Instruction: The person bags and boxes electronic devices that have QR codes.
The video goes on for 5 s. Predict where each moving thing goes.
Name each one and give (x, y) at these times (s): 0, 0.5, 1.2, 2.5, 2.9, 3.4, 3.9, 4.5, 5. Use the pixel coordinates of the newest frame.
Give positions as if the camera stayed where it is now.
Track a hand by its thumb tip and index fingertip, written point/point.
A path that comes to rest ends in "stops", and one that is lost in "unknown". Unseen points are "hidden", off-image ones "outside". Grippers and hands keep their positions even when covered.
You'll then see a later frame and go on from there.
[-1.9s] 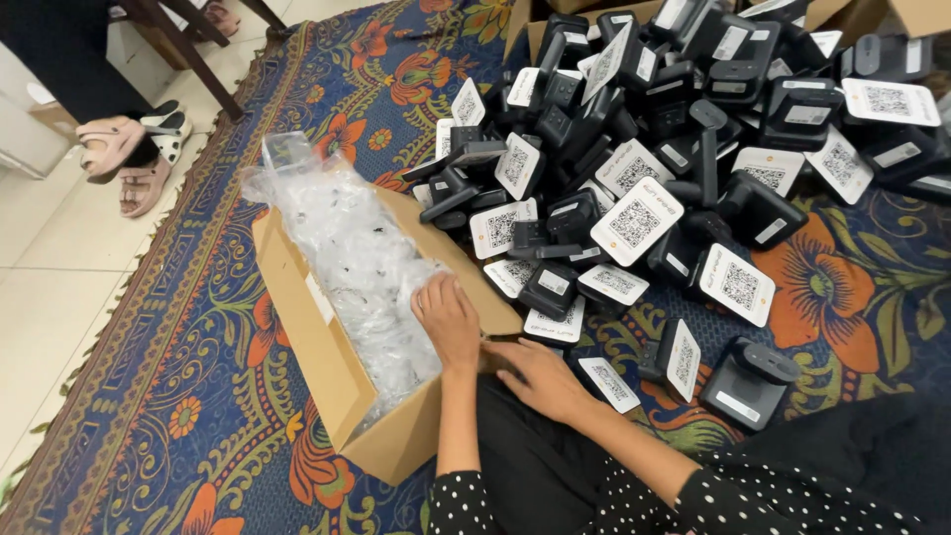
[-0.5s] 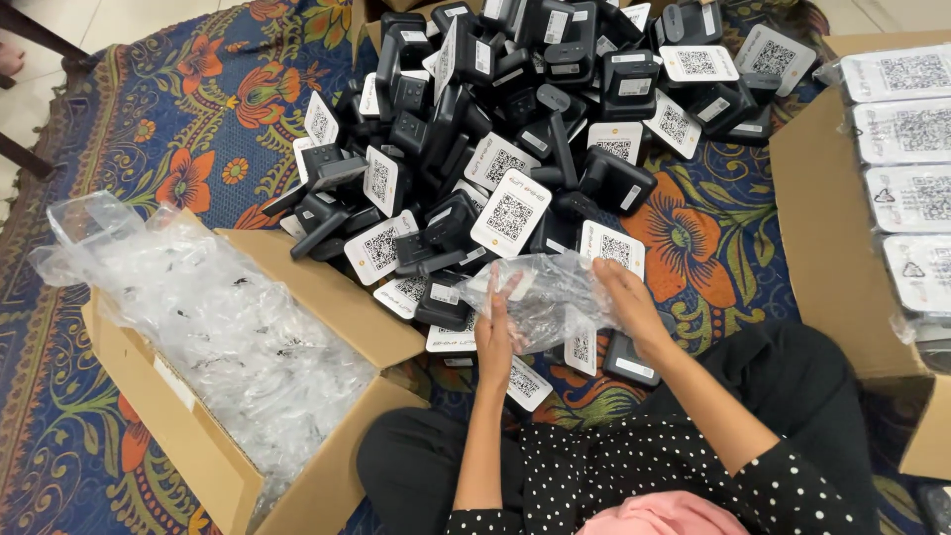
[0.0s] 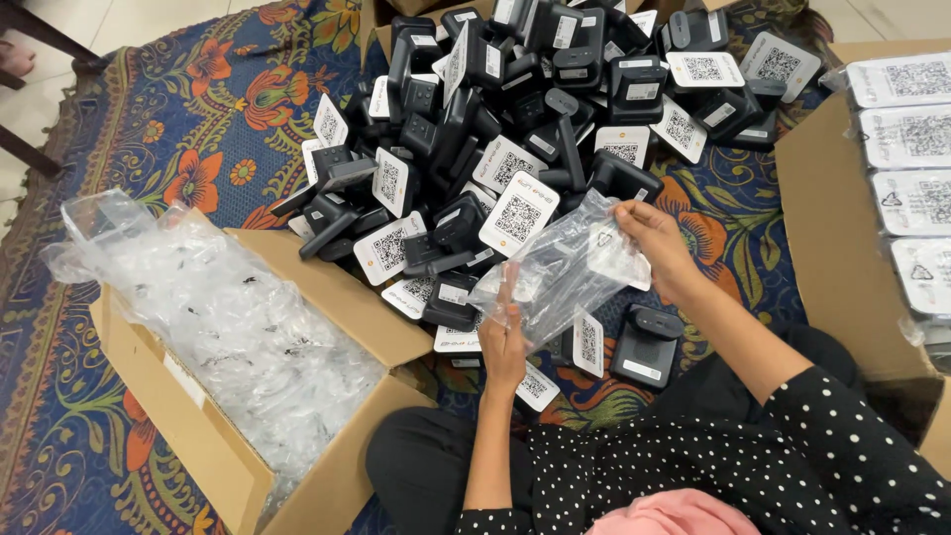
clear plastic bag: (562, 272) (582, 247) (531, 291) (630, 261) (613, 240) (614, 261) (619, 297) (607, 257) (629, 293)
black device with white QR plate: (584, 343) (584, 343) (584, 343) (724, 282) (640, 246) (625, 259) (613, 311) (610, 303) (646, 331)
left hand: (512, 307)/(513, 269) (480, 302)/(430, 280) (497, 298)/(495, 290) (669, 220)/(665, 212) (716, 284)/(717, 277) (711, 287)/(733, 260) (643, 289)/(607, 210) (577, 228)/(585, 236) (613, 254)/(603, 270)
right hand: (617, 213)/(605, 219) (643, 161)/(628, 169) (586, 304)/(556, 277) (734, 291)/(715, 277) (677, 275)/(655, 270) (654, 277)/(630, 279) (648, 271)/(622, 278) (732, 188)/(711, 162) (652, 263)/(653, 222)

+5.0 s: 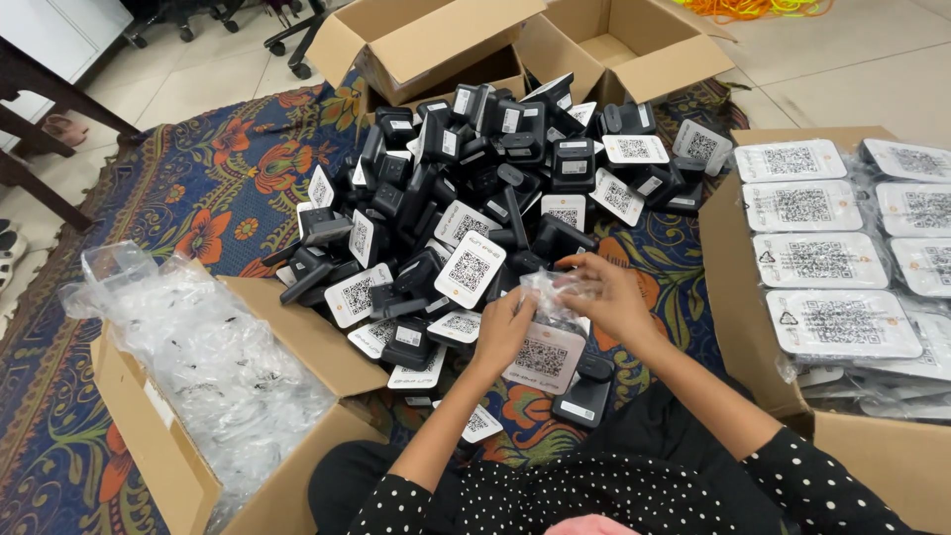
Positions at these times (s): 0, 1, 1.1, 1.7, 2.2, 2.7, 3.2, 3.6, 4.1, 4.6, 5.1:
clear plastic bag: (547, 327) (532, 335) (535, 348) (676, 265) outside outside outside outside outside outside outside
black device with white QR plate: (544, 354) (532, 353) (536, 356) (681, 267) outside outside outside outside outside outside outside
left hand: (533, 294)/(529, 309) (524, 302)/(504, 299) (527, 300)/(517, 295) (675, 303)/(632, 248) outside/(944, 287) outside outside outside (943, 399)/outside (919, 379)/(946, 377) (559, 354)/(553, 319)
right hand: (559, 300)/(560, 267) (538, 349)/(544, 314) (540, 340)/(544, 315) (741, 245)/(721, 257) outside outside outside outside (897, 307)/(904, 302) (882, 299)/(873, 286) (616, 353)/(615, 318)

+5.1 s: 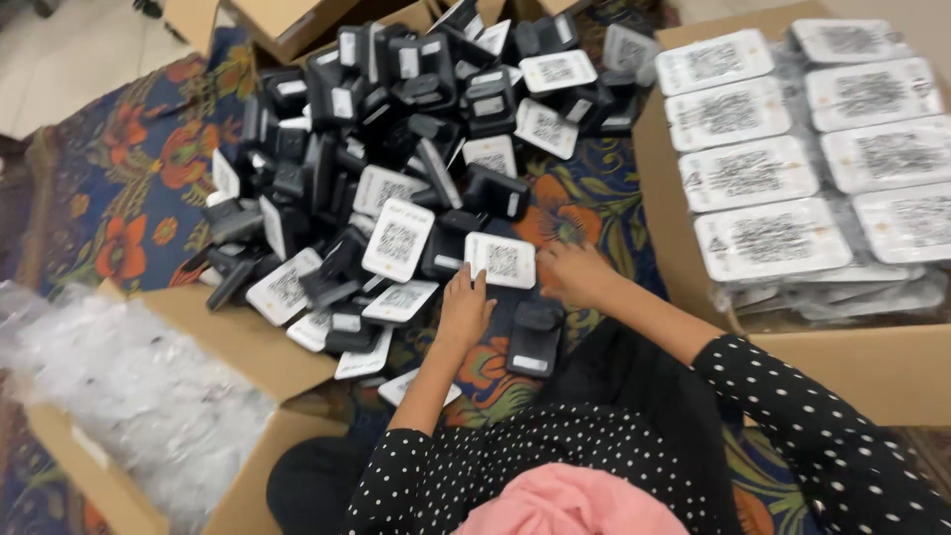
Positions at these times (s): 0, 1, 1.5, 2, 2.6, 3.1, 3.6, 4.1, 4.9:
clear plastic bag: hidden hidden hidden (302, 290) (419, 310) (398, 306) (386, 303) (403, 304) (406, 308)
black device with white QR plate: (533, 339) (533, 339) (533, 339) (533, 339) (533, 339) (533, 339) (484, 368) (490, 316) (489, 325)
left hand: (494, 305)/(482, 271) (224, 378)/(202, 367) (223, 336)/(189, 343) (313, 326)/(306, 313) (454, 382)/(461, 358) (374, 346)/(359, 320) (377, 349)/(369, 317) (394, 350)/(400, 328) (401, 352)/(400, 324)
right hand: (546, 296)/(542, 259) (261, 404)/(249, 395) (259, 401)/(261, 393) (389, 394)/(374, 379) (423, 266)/(402, 251) (407, 374)/(397, 352) (459, 365)/(459, 323) (470, 353)/(471, 302) (492, 363)/(483, 303)

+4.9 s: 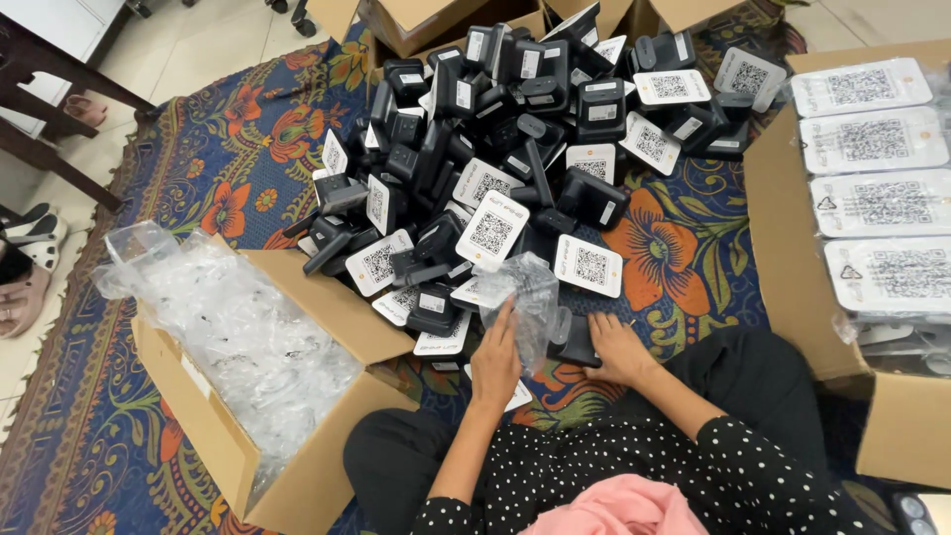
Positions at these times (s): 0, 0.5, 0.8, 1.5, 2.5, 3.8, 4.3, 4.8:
clear plastic bag: (522, 302) (550, 253) (563, 267) (546, 263) (576, 268) (561, 353) (583, 380) (610, 360)
black device with white QR plate: (575, 337) (642, 293) (666, 307) (612, 322) (635, 305) (565, 364) (587, 384) (613, 355)
left hand: (509, 343)/(514, 316) (527, 268)/(533, 243) (571, 279)/(588, 242) (560, 301)/(582, 263) (569, 286)/(620, 249) (620, 354)/(627, 315) (616, 361)/(602, 335) (611, 313)/(595, 307)
right hand: (586, 373)/(586, 312) (683, 297)/(625, 295) (720, 300)/(642, 296) (621, 339)/(606, 341) (640, 330)/(620, 319) (611, 340)/(596, 336) (608, 329)/(598, 323) (608, 364)/(622, 316)

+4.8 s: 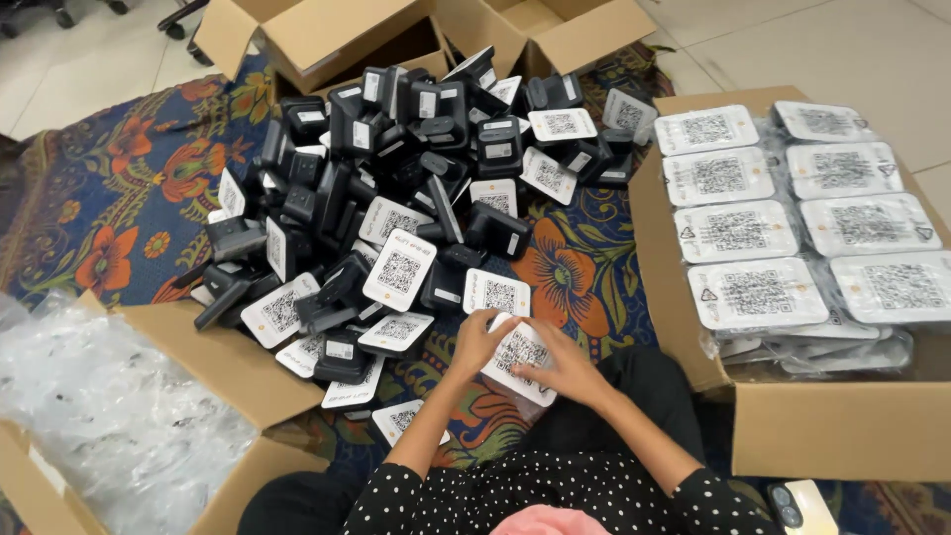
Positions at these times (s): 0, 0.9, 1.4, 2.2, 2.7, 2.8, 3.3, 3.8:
clear plastic bag: (520, 366) (757, 364) (749, 360) hidden hidden hidden hidden hidden
black device with white QR plate: (522, 360) (769, 362) (758, 360) hidden hidden hidden hidden hidden
clear plastic bag: hidden hidden hidden hidden hidden hidden (309, 289) (415, 289)
left hand: (518, 319)/(504, 314) (789, 262)/(789, 251) (752, 260)/(756, 247) (279, 324)/(250, 317) (262, 414)/(241, 412) (256, 415)/(248, 414) (353, 339)/(341, 313) (389, 367)/(393, 335)
right hand: (515, 369)/(527, 321) (783, 294)/(825, 260) (756, 296)/(769, 254) (334, 342)/(342, 335) (233, 434)/(225, 418) (236, 443)/(240, 427) (381, 338)/(379, 315) (456, 271)/(451, 266)

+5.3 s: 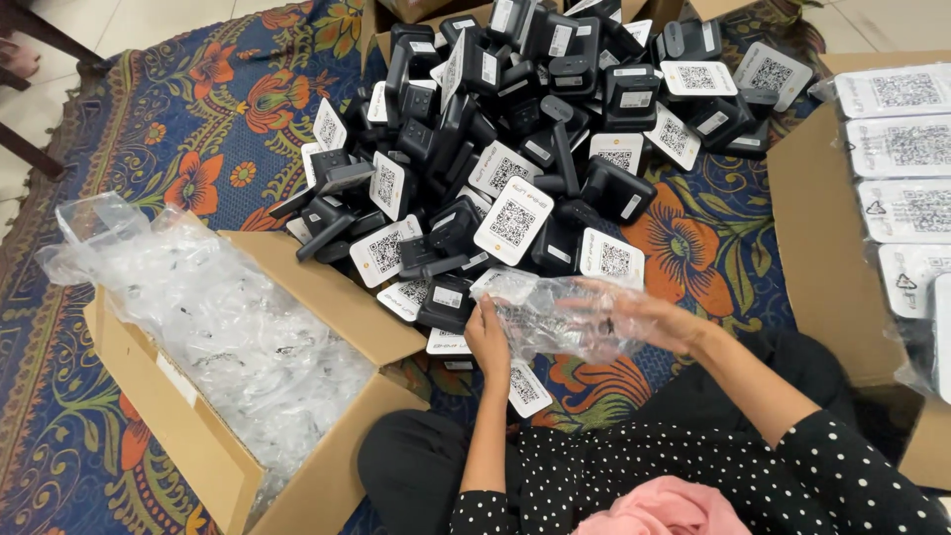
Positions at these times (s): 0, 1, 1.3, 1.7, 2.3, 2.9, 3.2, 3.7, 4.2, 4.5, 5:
clear plastic bag: (553, 315) (516, 307) (518, 304) (505, 312) (521, 324) (563, 293) (571, 284) (570, 285) (584, 280) (585, 299) (583, 302)
black device with white QR plate: (611, 260) (611, 260) (613, 256) (603, 265) (623, 311) (641, 318) (650, 308) (656, 307) (658, 309) (633, 299) (622, 312)
left hand: (485, 297)/(506, 304) (566, 333)/(564, 300) (565, 338)/(570, 323) (557, 338)/(557, 300) (568, 364)/(571, 331) (593, 312)/(624, 277) (624, 314)/(652, 270) (612, 266)/(634, 241) (619, 302)/(634, 278) (664, 322)/(695, 288) (658, 330)/(664, 256)
right hand: (625, 279)/(573, 280) (606, 278)/(568, 295) (614, 261)/(623, 255) (610, 310)/(625, 244) (642, 338)/(639, 311) (665, 379)/(653, 292) (645, 366)/(668, 292) (673, 331)/(679, 291) (664, 330)/(682, 290) (658, 331)/(660, 304) (647, 339)/(653, 310)

